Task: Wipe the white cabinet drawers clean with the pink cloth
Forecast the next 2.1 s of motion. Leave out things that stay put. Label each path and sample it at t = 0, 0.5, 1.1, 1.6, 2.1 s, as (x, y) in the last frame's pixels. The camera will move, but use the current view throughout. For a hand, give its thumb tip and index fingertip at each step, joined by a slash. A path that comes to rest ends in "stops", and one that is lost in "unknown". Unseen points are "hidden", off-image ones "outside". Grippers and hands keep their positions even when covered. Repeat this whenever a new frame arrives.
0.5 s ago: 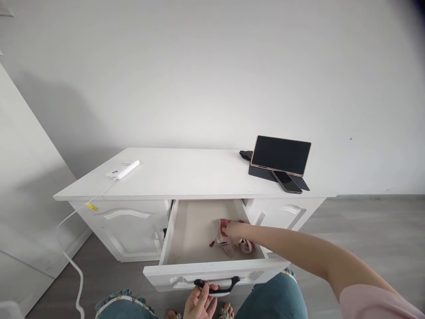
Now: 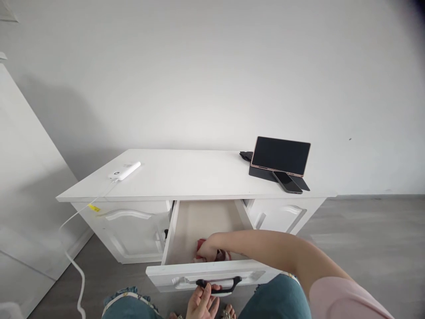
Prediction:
pink and white cloth: (214, 230) (197, 221) (241, 202) (217, 223) (193, 229)
white drawer with black handle: (215, 269) (216, 268) (213, 236) (213, 229) (215, 228)
left hand: (209, 282)/(206, 288) (211, 281)/(208, 286) (207, 242)/(206, 247) (209, 235)/(206, 232) (208, 235)/(215, 235)

